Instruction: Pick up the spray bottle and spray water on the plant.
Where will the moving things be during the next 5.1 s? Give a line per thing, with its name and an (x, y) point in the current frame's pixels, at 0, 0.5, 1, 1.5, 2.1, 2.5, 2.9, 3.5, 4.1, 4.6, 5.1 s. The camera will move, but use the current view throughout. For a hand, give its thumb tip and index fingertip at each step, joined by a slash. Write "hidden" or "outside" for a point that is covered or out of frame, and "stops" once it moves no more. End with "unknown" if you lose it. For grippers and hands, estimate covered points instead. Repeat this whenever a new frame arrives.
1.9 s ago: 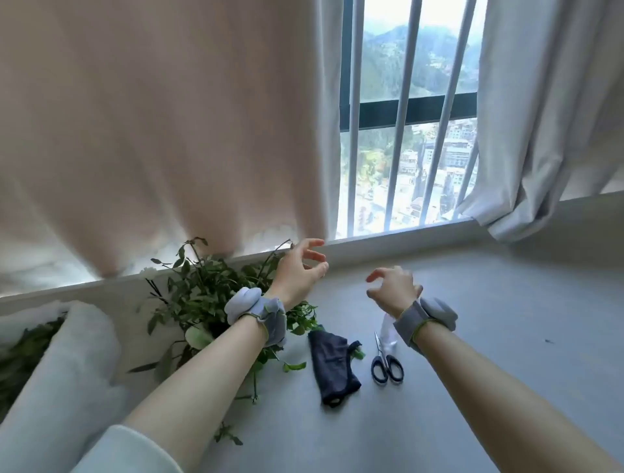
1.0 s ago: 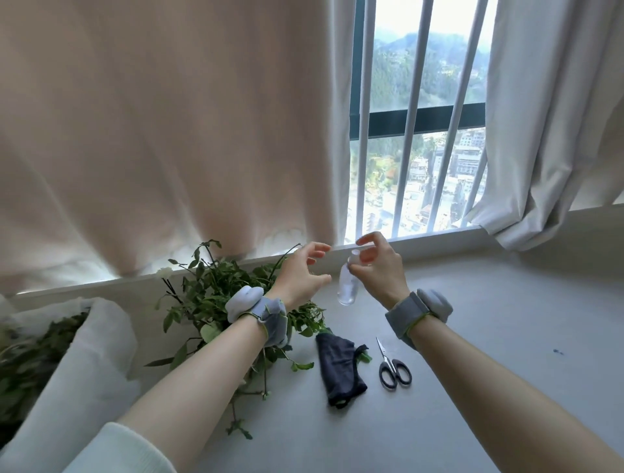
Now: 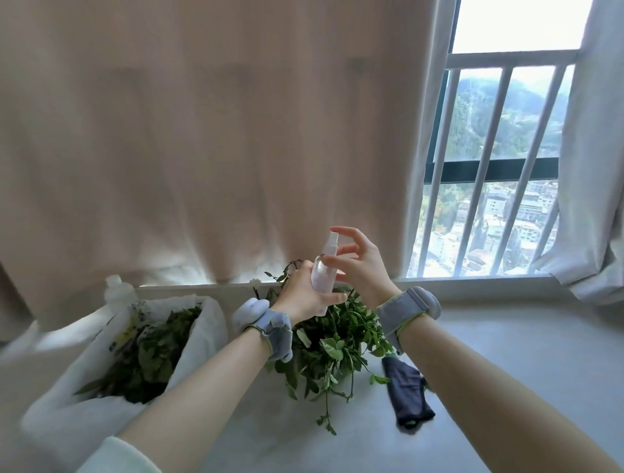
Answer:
small clear spray bottle: (324, 274) (335, 284) (357, 293) (360, 303) (367, 303) (351, 300) (315, 319) (306, 293) (314, 278) (348, 282) (349, 312)
left hand: (354, 295)/(325, 274) (355, 298)/(327, 284) (316, 289)/(306, 284) (295, 299)/(296, 289) (302, 302)/(304, 295) (289, 302)/(293, 295) (250, 301)/(257, 297) (241, 304)/(247, 299) (255, 286)/(259, 286) (275, 282)/(280, 281) (282, 295)/(292, 290)
right hand: (320, 262)/(327, 230) (323, 272)/(330, 241) (349, 292)/(337, 257) (360, 302)/(347, 277) (363, 302)/(353, 268) (344, 301)/(340, 261) (312, 313)/(301, 286) (309, 292)/(298, 261) (319, 273)/(310, 250) (349, 280)/(343, 255) (347, 307)/(334, 284)

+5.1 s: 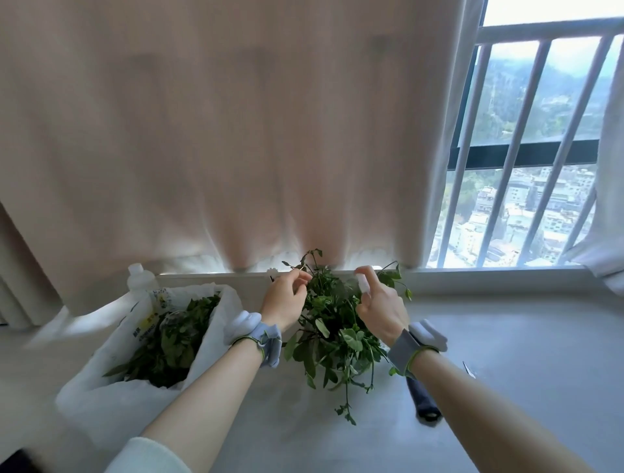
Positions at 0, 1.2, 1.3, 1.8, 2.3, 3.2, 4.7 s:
small clear spray bottle: (371, 302) (378, 326) (380, 329) (390, 349) (405, 349) (386, 311) (433, 374)
left hand: (301, 284)/(311, 279) (303, 311)/(315, 309) (308, 310)/(319, 308) (318, 314)/(330, 311) (325, 318)/(337, 317) (321, 310)/(332, 308) (354, 318)/(362, 316)
right hand: (368, 296)/(355, 273) (373, 331)/(360, 295) (375, 332)/(363, 298) (387, 346)/(370, 317) (405, 347)/(390, 319) (380, 311)/(374, 278) (433, 372)/(419, 343)

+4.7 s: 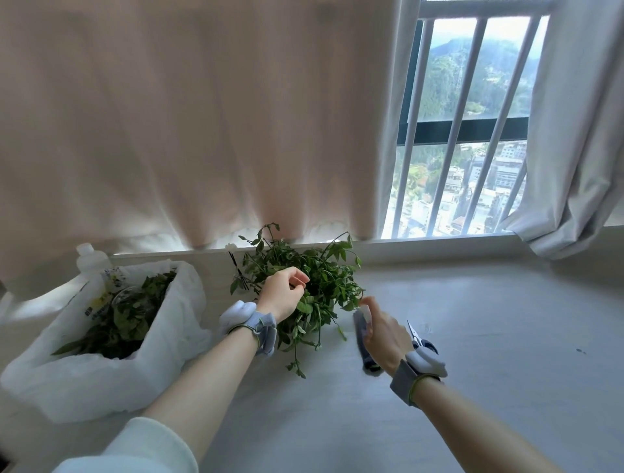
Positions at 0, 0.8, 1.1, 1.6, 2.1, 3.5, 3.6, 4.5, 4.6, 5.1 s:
small clear spray bottle: (371, 329) (337, 293) (328, 284) (314, 276) (311, 270) (340, 275) (340, 279) (337, 274) (340, 279) (356, 284)
left hand: (300, 283)/(309, 281) (273, 278)/(282, 274) (271, 272)/(276, 285) (255, 260)/(249, 286) (320, 304)/(301, 264) (312, 269)/(296, 254) (287, 262)/(281, 255) (283, 279)/(285, 276) (285, 275)/(289, 273) (299, 272)/(303, 269)
right hand: (372, 327)/(360, 303) (335, 290)/(329, 267) (325, 283)/(319, 258) (312, 274)/(304, 249) (295, 263)/(307, 233) (329, 229)/(332, 262) (326, 234)/(329, 268) (328, 233)/(326, 266) (332, 239)/(331, 269) (352, 244)/(347, 273)

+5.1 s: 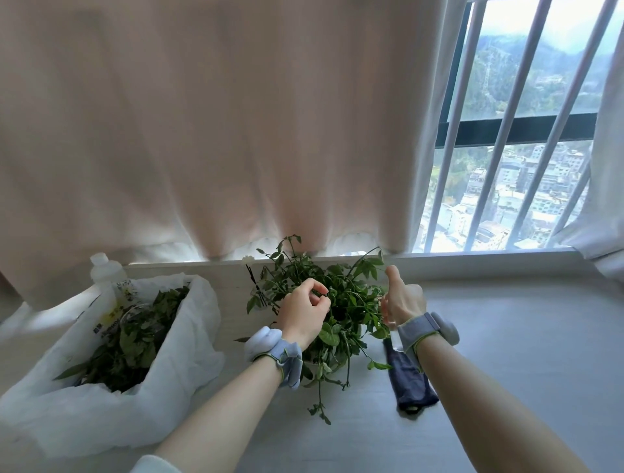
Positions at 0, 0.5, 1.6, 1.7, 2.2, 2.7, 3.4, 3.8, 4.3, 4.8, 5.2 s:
small clear spray bottle: (392, 313) (400, 326) (432, 349) (433, 348) (415, 307) (396, 280) (365, 287) (335, 274) (302, 261) (297, 277) (291, 287)
left hand: (325, 297)/(329, 294) (330, 298)/(333, 295) (337, 291)/(347, 311) (336, 290)/(346, 309) (334, 280)/(341, 292) (328, 278)/(335, 288) (292, 279)/(303, 289) (257, 277)/(261, 298) (236, 288)/(239, 300) (233, 306)/(236, 308) (231, 326)/(232, 325)
right hand: (387, 265)/(381, 299) (390, 274)/(391, 307) (422, 300)/(416, 333) (423, 296)/(415, 330) (411, 253)/(402, 293) (395, 229)/(386, 266) (351, 239)/(350, 274) (322, 229)/(323, 263) (287, 213)/(291, 253) (278, 233)/(284, 268) (269, 238)/(278, 271)

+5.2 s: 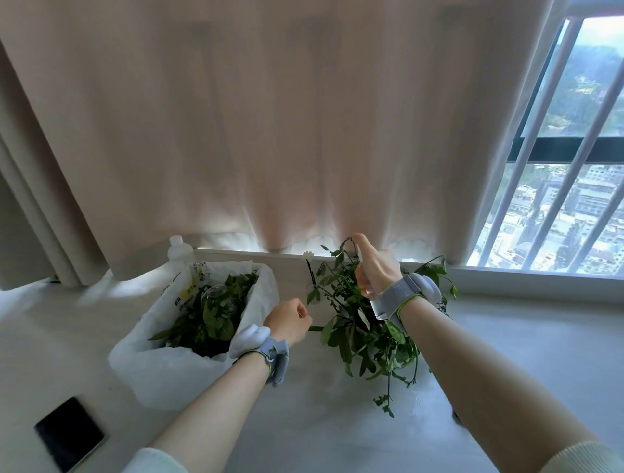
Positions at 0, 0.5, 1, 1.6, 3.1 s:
small clear spray bottle: (371, 283) (364, 290) (389, 313) (398, 339) (417, 332)
left hand: (306, 313)/(305, 313) (305, 328)/(304, 326) (318, 311)/(324, 311) (319, 315)/(327, 311) (335, 305)/(339, 333)
right hand: (353, 235)/(359, 267) (349, 244)/(350, 274) (372, 261)/(374, 299) (376, 285)/(384, 332) (403, 276)/(404, 321)

